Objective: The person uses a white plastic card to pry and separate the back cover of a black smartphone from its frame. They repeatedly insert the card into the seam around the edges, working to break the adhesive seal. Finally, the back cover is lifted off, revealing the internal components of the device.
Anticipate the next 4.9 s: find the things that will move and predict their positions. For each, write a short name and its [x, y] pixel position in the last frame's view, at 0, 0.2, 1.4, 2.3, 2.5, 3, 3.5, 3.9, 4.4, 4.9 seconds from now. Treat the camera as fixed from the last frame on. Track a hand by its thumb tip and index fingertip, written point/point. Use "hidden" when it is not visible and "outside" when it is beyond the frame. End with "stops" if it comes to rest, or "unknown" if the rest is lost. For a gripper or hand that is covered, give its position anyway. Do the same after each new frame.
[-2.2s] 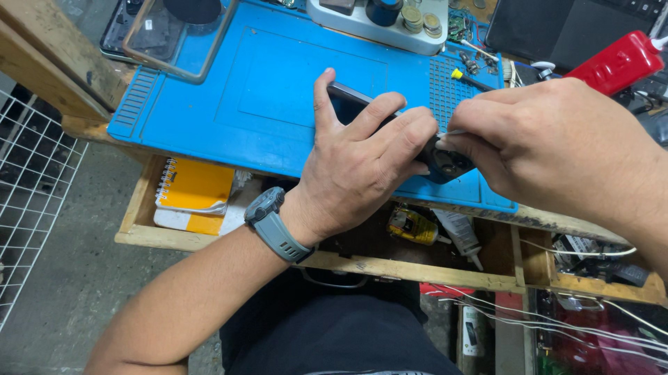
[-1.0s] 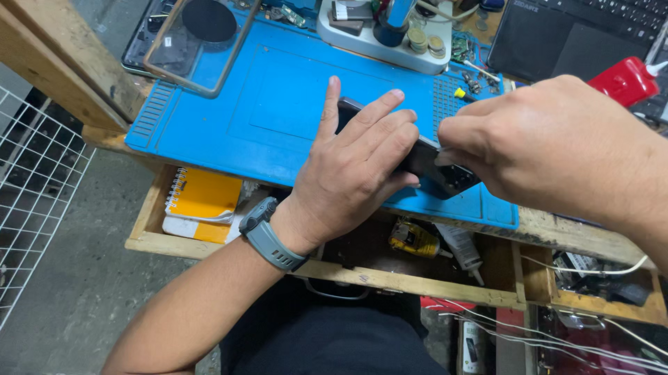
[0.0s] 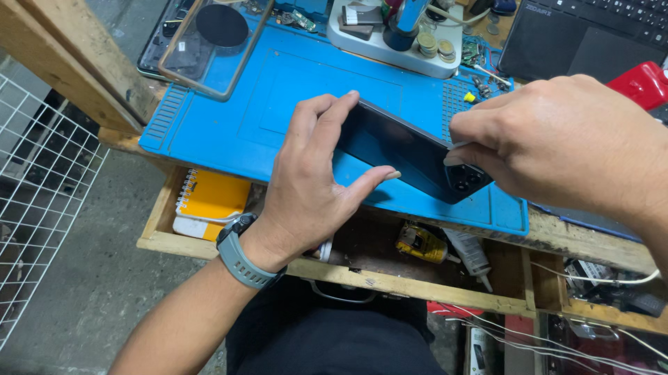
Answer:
black smartphone: [409, 153] [408, 152] [407, 156] [411, 159] [410, 159] [428, 164] [425, 165] [426, 164] [428, 166] [422, 154]
white plastic card: [459, 146] [459, 147] [467, 146] [470, 145] [469, 146] [490, 153] [501, 155] [503, 158] [597, 141] [503, 176]
left hand: [392, 177]/[352, 93] [393, 174]/[350, 95] [398, 186]/[339, 112] [406, 187]/[368, 134] [405, 182]/[381, 136] [425, 189]/[418, 140] [428, 194]/[422, 140] [431, 196]/[424, 138] [433, 190]/[419, 145] [431, 190]/[412, 147]
right hand: [459, 162]/[484, 155] [456, 162]/[484, 153] [457, 165]/[477, 158] [448, 168]/[471, 153] [447, 169]/[468, 154] [478, 167]/[474, 156] [491, 174]/[477, 158] [487, 165]/[486, 152] [545, 140]/[531, 143] [478, 186]/[480, 157]

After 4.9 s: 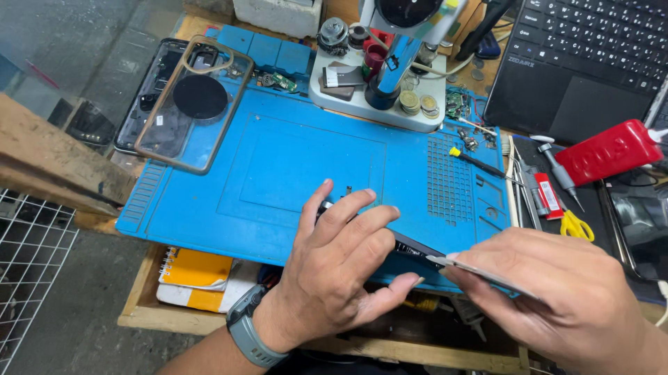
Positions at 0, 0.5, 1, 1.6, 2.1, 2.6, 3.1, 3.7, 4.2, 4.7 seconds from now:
black smartphone: [402, 244] [402, 240] [403, 242] [401, 240] [406, 240] [407, 231] [415, 241] [421, 240] [424, 253] [423, 253]
white plastic card: [485, 277] [472, 279] [459, 277] [477, 267] [475, 277] [460, 264] [469, 241] [479, 263] [484, 235] [493, 253]
left hand: [412, 281]/[390, 241] [410, 277]/[390, 242] [405, 274]/[391, 246] [416, 281]/[387, 245] [412, 279]/[392, 242] [408, 283]/[398, 235] [424, 279]/[405, 225] [427, 278]/[411, 222] [436, 286]/[413, 228] [432, 281]/[413, 226]
right hand: [460, 283]/[461, 255] [452, 280]/[450, 250] [449, 286]/[438, 245] [459, 274]/[460, 248] [472, 289]/[448, 251] [476, 280]/[441, 241] [463, 257]/[448, 241] [481, 272]/[457, 245] [463, 258]/[468, 245] [479, 265]/[471, 252]

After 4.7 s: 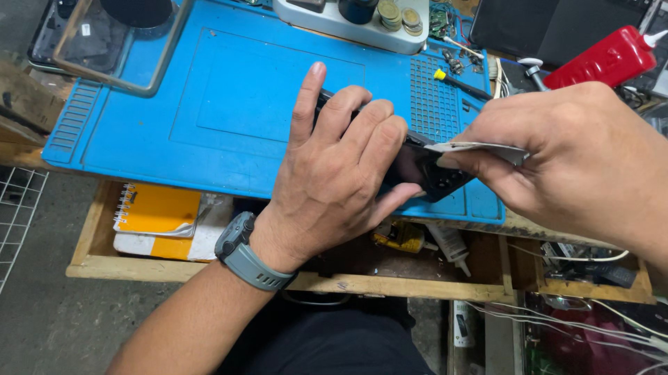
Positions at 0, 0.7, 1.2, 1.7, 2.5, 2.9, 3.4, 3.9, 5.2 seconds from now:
black smartphone: [407, 158] [408, 163] [407, 163] [406, 163] [403, 165] [405, 165] [401, 167] [401, 165] [394, 165]
white plastic card: [478, 150] [474, 157] [463, 170] [474, 177] [473, 180] [472, 161] [484, 181] [480, 173] [471, 174]
right hand: [464, 164]/[456, 152] [463, 180]/[465, 165] [492, 179]/[484, 163] [504, 196]/[493, 169] [501, 192]/[501, 175] [490, 181]/[500, 178] [476, 190]/[500, 187] [489, 187]/[491, 182] [459, 185]/[467, 182]

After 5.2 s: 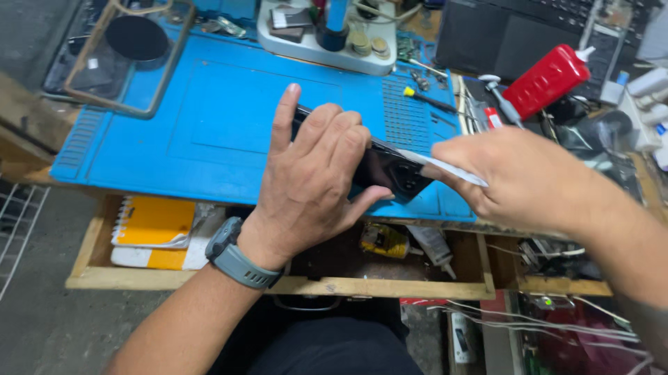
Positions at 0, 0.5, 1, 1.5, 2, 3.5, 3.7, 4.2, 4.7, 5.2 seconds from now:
black smartphone: [373, 162] [381, 160] [380, 157] [380, 161] [392, 159] [365, 346] [358, 342] [359, 339] stops
white plastic card: [444, 168] [467, 182] [476, 176] [458, 200] [459, 198] [430, 301] [426, 303] [426, 300] stops
left hand: [389, 189]/[368, 132] [395, 190]/[375, 130] [391, 191]/[373, 132] [391, 192]/[374, 134] [382, 185]/[387, 134] [328, 314]/[389, 321] [323, 313]/[384, 317] [324, 305]/[382, 311] [326, 316]/[378, 294] [325, 314]/[378, 293]
right hand: [434, 178]/[442, 176] [442, 177]/[444, 181] [464, 183]/[463, 167] [440, 193]/[442, 190] [446, 191]/[445, 188] [419, 315]/[415, 304] [417, 316]/[412, 308] [402, 323]/[397, 321] [402, 318]/[401, 319] [405, 316]/[401, 313]

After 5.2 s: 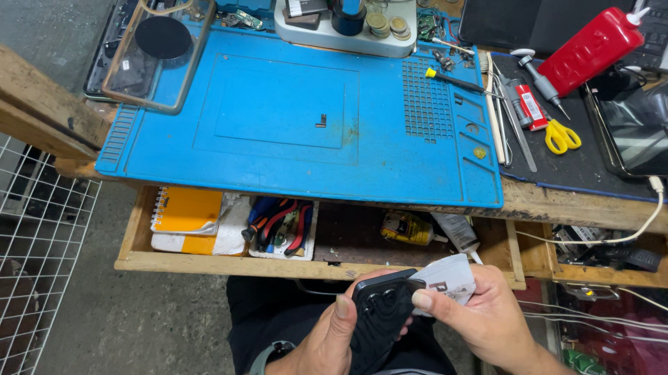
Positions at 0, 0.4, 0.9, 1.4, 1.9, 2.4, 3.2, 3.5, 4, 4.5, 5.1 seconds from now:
black smartphone: [379, 321] [378, 318] [384, 319] [388, 316] [346, 112] [338, 96] [345, 112] [336, 110] [337, 113] [335, 122] [328, 121]
white plastic card: [446, 279] [443, 275] [452, 282] [466, 270] [440, 123] [443, 131] stops
left hand: [339, 293]/[395, 275] [341, 281]/[404, 287] [345, 286]/[392, 260] [337, 313]/[409, 287] [240, 203]/[406, 64] [303, 177]/[331, 42] [316, 180]/[344, 46] [297, 161]/[350, 63] [306, 169]/[359, 68] [305, 183]/[354, 73] [284, 183]/[349, 68]
right hand: [423, 299]/[419, 296] [414, 296]/[415, 300] [424, 297]/[415, 278] [458, 272]/[448, 269] [439, 105]/[461, 39] [353, 124]/[370, 54] [372, 112]/[383, 89] [365, 107]/[372, 94] [370, 114]/[375, 97] [360, 122]/[365, 95] [363, 111]/[368, 93]

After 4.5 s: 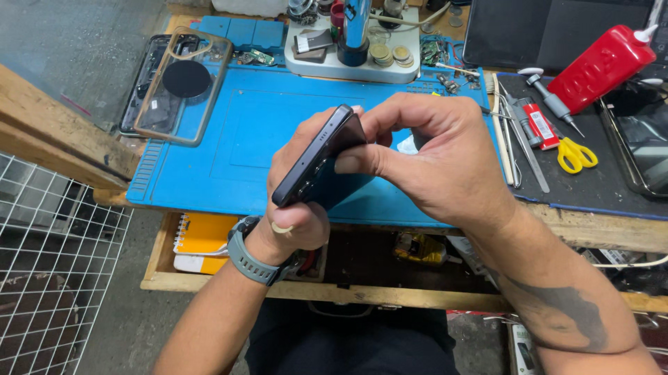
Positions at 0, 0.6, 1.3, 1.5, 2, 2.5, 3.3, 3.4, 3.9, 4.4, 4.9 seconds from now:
black smartphone: [322, 165] [316, 163] [303, 253] [312, 267] [326, 294] [323, 305] [336, 330] [341, 328] [348, 326] [351, 333] [360, 343]
white plastic card: [407, 146] [407, 146] [407, 146] [407, 146] [407, 146] [407, 146] [405, 276] [400, 284] [401, 284] [402, 289] [413, 313]
left hand: [285, 225]/[342, 118] [272, 222]/[339, 113] [202, 222]/[337, 228] [242, 218]/[344, 229] [269, 231]/[354, 255] [294, 251]/[351, 268] [257, 297]/[362, 270] [264, 296]/[368, 271] [278, 296]/[373, 276] [287, 300]/[388, 304] [312, 289]/[395, 313]
right hand: [345, 163]/[349, 139] [348, 152]/[352, 137] outside/[375, 349] outside/[386, 358] [375, 359]/[359, 295] [435, 208]/[416, 161] [424, 284]/[431, 262] [417, 289]/[421, 261] [422, 291]/[422, 265] [419, 293]/[414, 281] [417, 311]/[408, 328]

